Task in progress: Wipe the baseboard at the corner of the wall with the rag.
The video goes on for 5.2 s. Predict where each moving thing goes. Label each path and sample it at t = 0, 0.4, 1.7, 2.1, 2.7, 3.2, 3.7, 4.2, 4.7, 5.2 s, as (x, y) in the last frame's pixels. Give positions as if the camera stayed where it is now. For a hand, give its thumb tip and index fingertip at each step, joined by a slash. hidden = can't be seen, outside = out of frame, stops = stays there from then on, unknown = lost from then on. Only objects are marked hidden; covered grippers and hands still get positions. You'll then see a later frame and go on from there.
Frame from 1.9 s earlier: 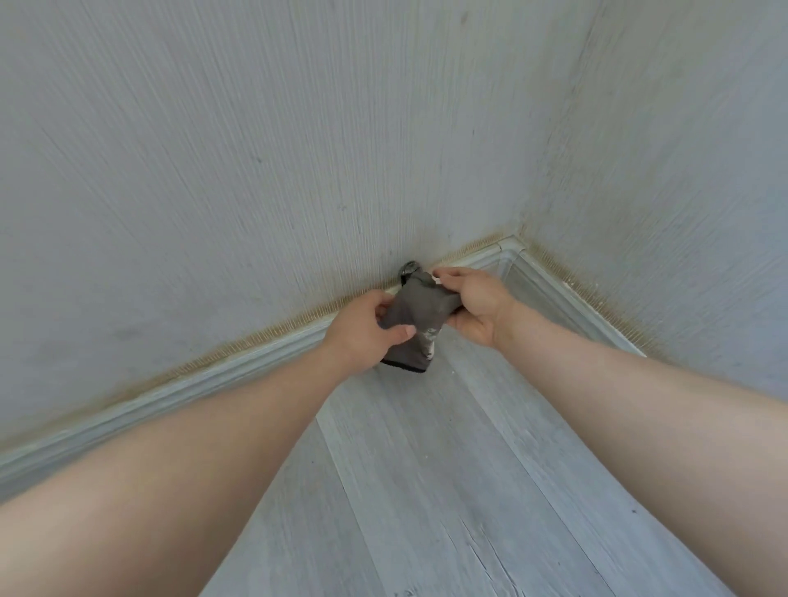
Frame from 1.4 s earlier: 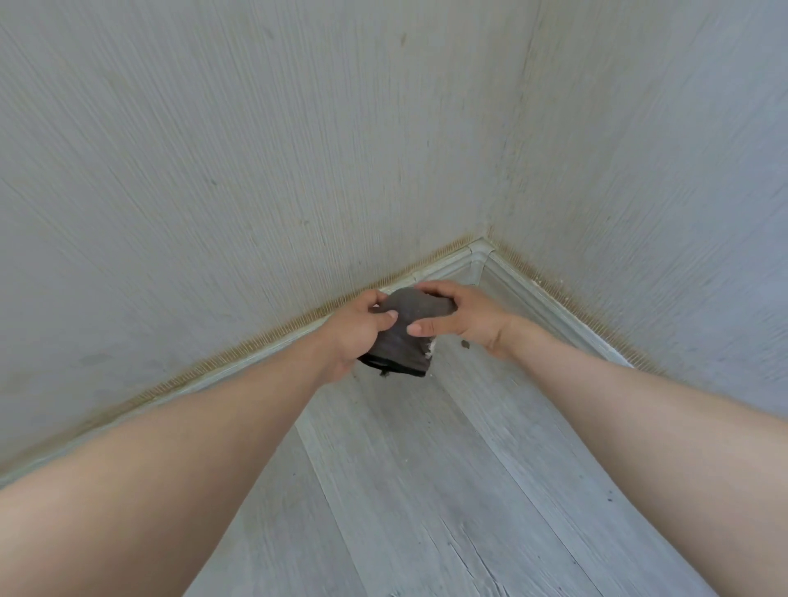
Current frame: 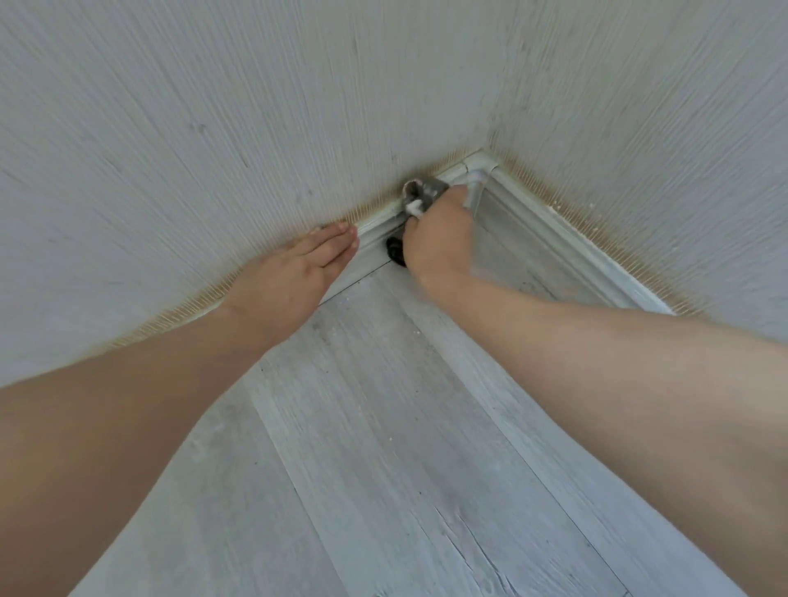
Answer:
dark gray rag: (412, 219) (447, 212) (295, 301) (304, 298) (318, 295) (299, 308) (320, 294) (270, 323) (281, 321) (208, 373)
left hand: (308, 269)/(353, 229) (312, 264)/(352, 229) (216, 355)/(246, 293) (208, 377)/(228, 300) (172, 389)/(194, 315) (154, 401)/(173, 323) (149, 403)/(163, 329) (132, 421)/(153, 344) (108, 436)/(129, 357) (106, 442)/(126, 361)
right hand: (427, 212)/(447, 190) (463, 199)/(482, 186) (302, 298)/(328, 268) unknown

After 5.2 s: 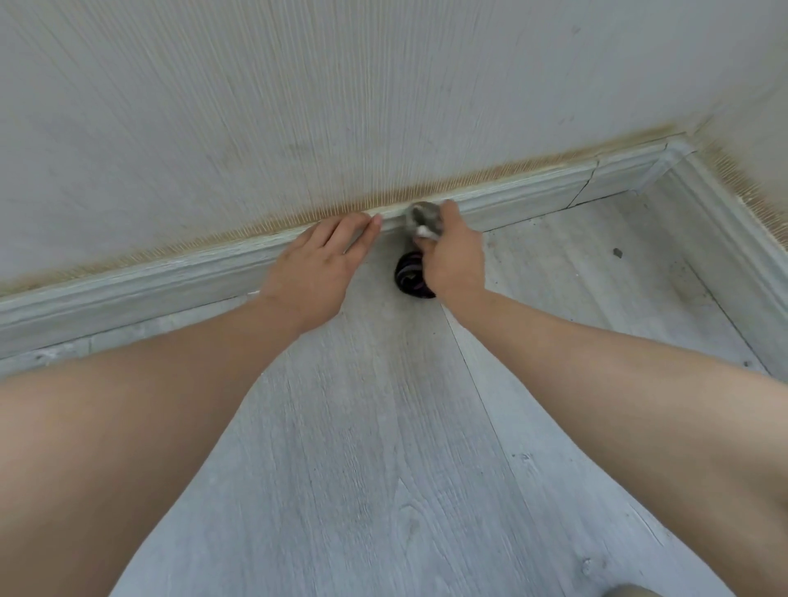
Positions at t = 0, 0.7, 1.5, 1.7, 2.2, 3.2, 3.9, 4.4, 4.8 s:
dark gray rag: (419, 249) (437, 244) (402, 251) (341, 270) (364, 260) (391, 255) (355, 258) (294, 267) (131, 310)
left hand: (326, 277)/(369, 216) (304, 282)/(342, 221) (259, 295)/(292, 237) (261, 297)/(292, 237) (250, 307)/(285, 240) (236, 285)/(279, 221) (187, 349)/(197, 279) (171, 377)/(150, 326) (170, 378)/(152, 332)
right hand: (430, 227)/(430, 217) (447, 227)/(455, 212) (417, 235)/(427, 217) (350, 245)/(362, 229) (376, 242)/(386, 216) (394, 233)/(406, 218) (359, 240)/(353, 216) (347, 288)/(306, 275) (153, 293)/(163, 302)

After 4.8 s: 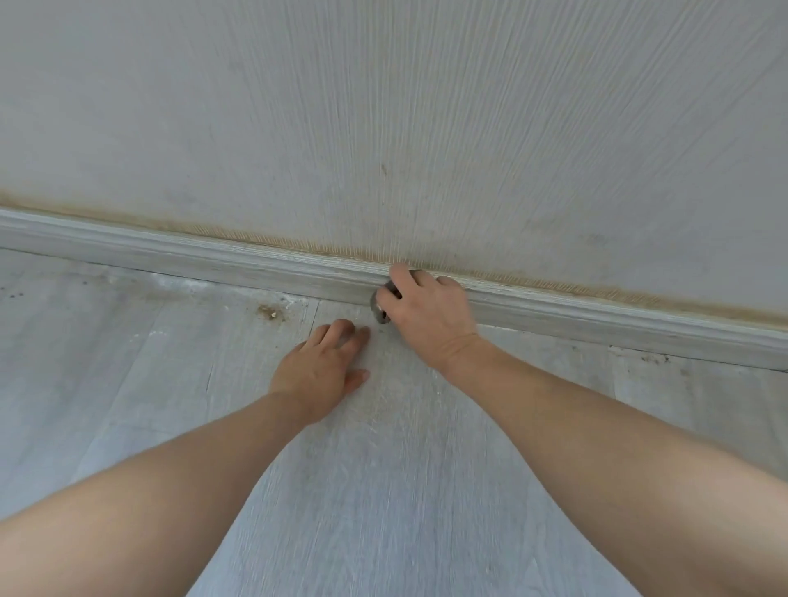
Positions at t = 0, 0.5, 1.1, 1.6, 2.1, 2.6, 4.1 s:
dark gray rag: (385, 302) (343, 297) (335, 294) (495, 324) (766, 419) outside outside
left hand: (371, 362)/(369, 318) (365, 360)/(357, 316) (356, 360)/(345, 316) (445, 349)/(451, 310) (633, 400)/(645, 358) outside outside
right hand: (413, 298)/(403, 303) (361, 303)/(358, 308) (362, 315)/(358, 316) (532, 354)/(518, 335) outside/(780, 394) outside outside

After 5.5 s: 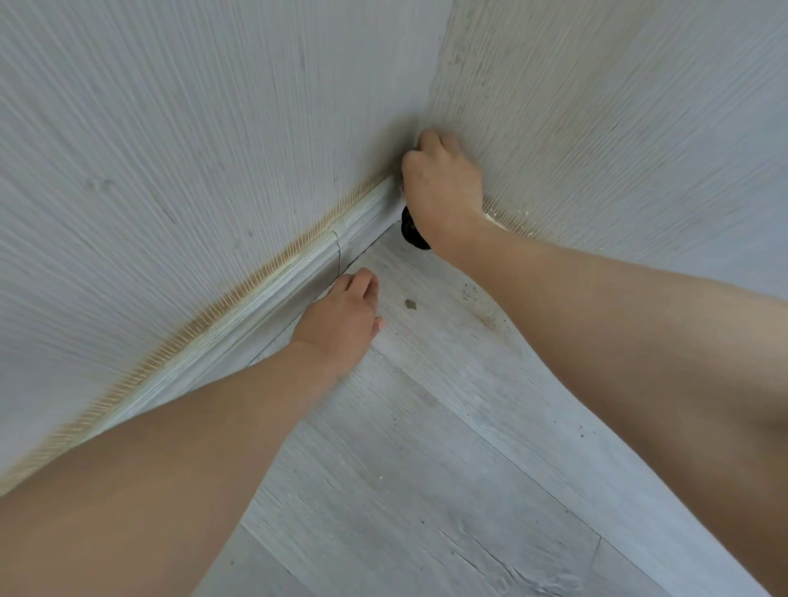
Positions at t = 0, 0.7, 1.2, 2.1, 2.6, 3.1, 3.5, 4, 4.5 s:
dark gray rag: (411, 215) (460, 244) (443, 236) (445, 235) (465, 248) (490, 270) (477, 257) (506, 279) (514, 287)
left hand: (386, 308)/(376, 265) (383, 310)/(373, 269) (382, 308)/(374, 268) (384, 308)/(377, 263) (384, 306)/(376, 263) (383, 305)/(376, 263) (382, 307)/(376, 264) (439, 334)/(458, 296) (445, 338)/(455, 297)
right hand: (426, 168)/(418, 164) (485, 243)/(477, 231) (470, 204)/(457, 197) (473, 207)/(461, 201) (487, 256)/(479, 242) (502, 251)/(501, 245) (492, 259)/(485, 246) (520, 263)/(518, 255) (526, 265)/(524, 261)

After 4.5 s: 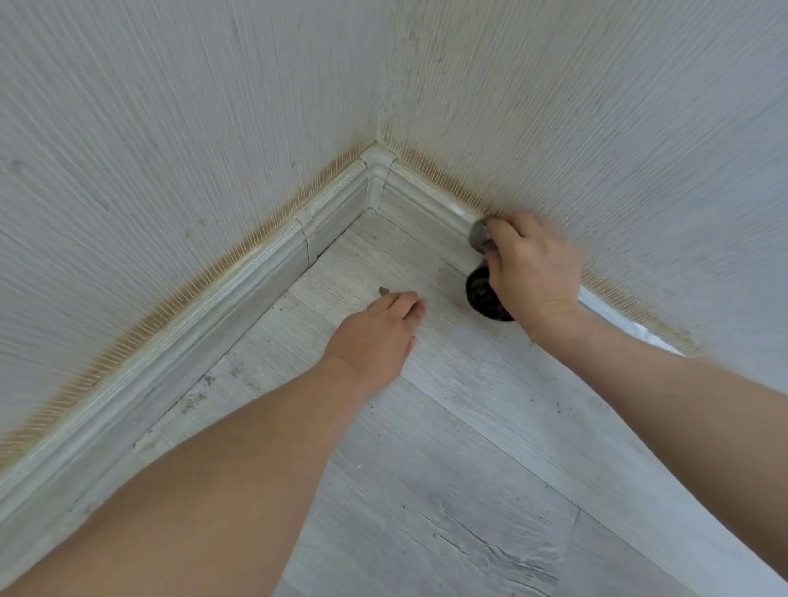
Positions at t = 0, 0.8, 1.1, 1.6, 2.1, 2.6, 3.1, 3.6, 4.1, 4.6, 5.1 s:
dark gray rag: (485, 268) (483, 266) (498, 276) (477, 263) (471, 259) (496, 275) (488, 274) (550, 316) (539, 310) (542, 312) (553, 318)
left hand: (419, 323)/(428, 282) (418, 325)/(430, 286) (417, 325)/(428, 287) (418, 328)/(428, 288) (416, 328)/(425, 289) (417, 327)/(426, 290) (469, 367)/(463, 340) (478, 362)/(486, 319) (479, 361)/(490, 315) (473, 364)/(482, 320) (471, 362)/(480, 321)
right hand: (497, 246)/(494, 242) (506, 248)/(493, 243) (512, 257)/(508, 250) (500, 248)/(489, 241) (501, 254)/(485, 244) (524, 249)/(506, 235) (521, 243)/(501, 226) (563, 316)/(559, 296) (562, 299)/(554, 284) (566, 306)/(561, 291) (577, 303)/(565, 299)

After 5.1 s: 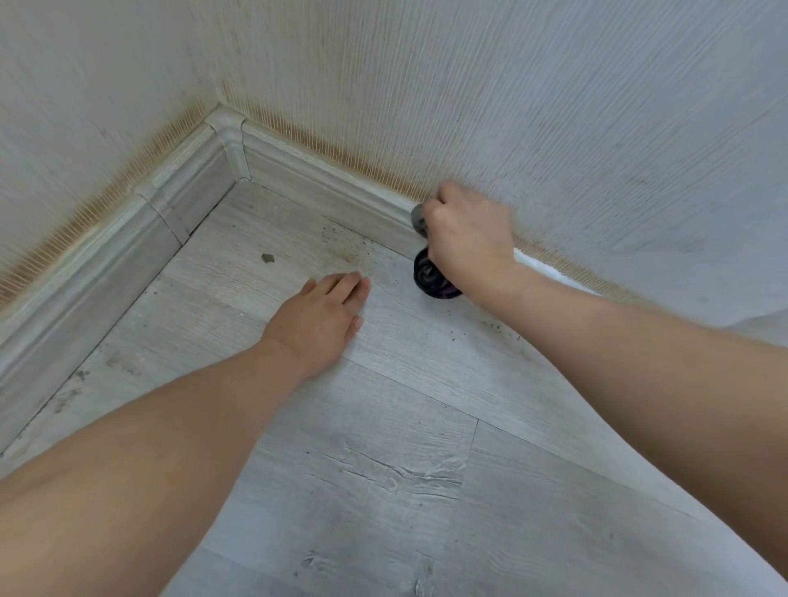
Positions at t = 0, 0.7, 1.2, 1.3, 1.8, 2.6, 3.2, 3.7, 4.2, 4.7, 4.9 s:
dark gray rag: (427, 252) (438, 258) (484, 279) (484, 279) (478, 281) (502, 295) (511, 302) (549, 319) (513, 312) (504, 305) (546, 317)
left hand: (361, 309)/(367, 269) (362, 309)/(368, 268) (378, 328)/(382, 296) (391, 325)/(398, 299) (408, 317)/(421, 285) (430, 348)/(422, 282) stops
right hand: (445, 233)/(434, 232) (460, 248)/(446, 232) (501, 273)/(497, 262) (501, 274)/(496, 262) (494, 248)/(474, 240) (531, 270)/(513, 254) (542, 277)/(526, 262) (588, 299)/(568, 283) (550, 276)/(533, 266) (539, 273)/(523, 260) (579, 294)/(560, 274)

